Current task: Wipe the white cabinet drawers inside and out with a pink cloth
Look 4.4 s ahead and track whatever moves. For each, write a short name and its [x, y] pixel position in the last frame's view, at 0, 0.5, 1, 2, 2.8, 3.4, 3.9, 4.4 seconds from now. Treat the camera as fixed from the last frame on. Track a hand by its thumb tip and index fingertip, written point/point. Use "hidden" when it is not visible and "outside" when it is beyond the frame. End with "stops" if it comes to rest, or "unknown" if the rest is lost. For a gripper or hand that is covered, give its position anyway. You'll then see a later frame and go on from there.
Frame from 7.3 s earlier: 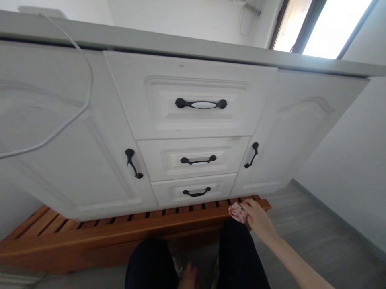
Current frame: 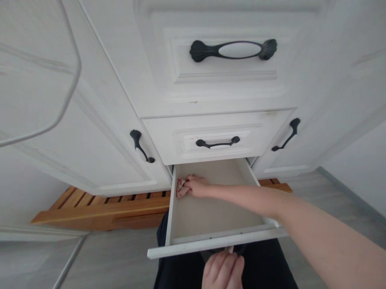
pink cloth: [182, 189] [189, 187] [183, 177] [192, 183] [206, 169] [214, 184] [225, 200] [238, 219]
left hand: [236, 263]/[242, 253] [240, 261]/[241, 245] stops
right hand: [188, 190]/[185, 191] [190, 183]/[189, 181] [177, 181]/[176, 176] [198, 185]/[195, 186] [208, 171]/[207, 172] [221, 183]/[220, 183] unknown

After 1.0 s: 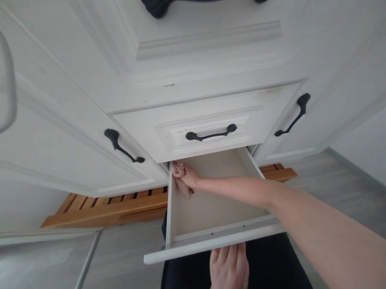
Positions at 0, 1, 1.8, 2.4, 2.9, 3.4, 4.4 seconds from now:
pink cloth: [180, 173] [189, 178] [203, 163] [213, 177] [225, 193] [239, 211] [169, 234]
white drawer with black handle: [214, 210] [219, 212] [217, 207] [218, 206] [215, 206] [213, 206] [217, 198]
right hand: [173, 178]/[172, 172] [196, 180]/[193, 181] [206, 164]/[205, 165] [220, 176]/[218, 176] unknown

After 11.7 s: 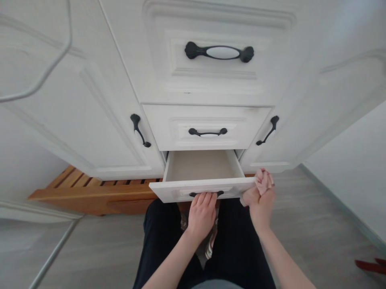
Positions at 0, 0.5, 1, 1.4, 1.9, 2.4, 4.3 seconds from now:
pink cloth: [225, 214] [226, 218] [231, 179] [209, 162] [159, 159] [162, 173] [171, 175]
white drawer with black handle: [205, 181] [204, 179] [200, 170] [197, 167] [204, 163] stops
left hand: [213, 205]/[217, 194] [212, 203]/[216, 191] [210, 191]/[213, 178] [208, 189]/[208, 175] [205, 183]/[207, 168] [210, 206]/[209, 193] [206, 242]/[203, 239]

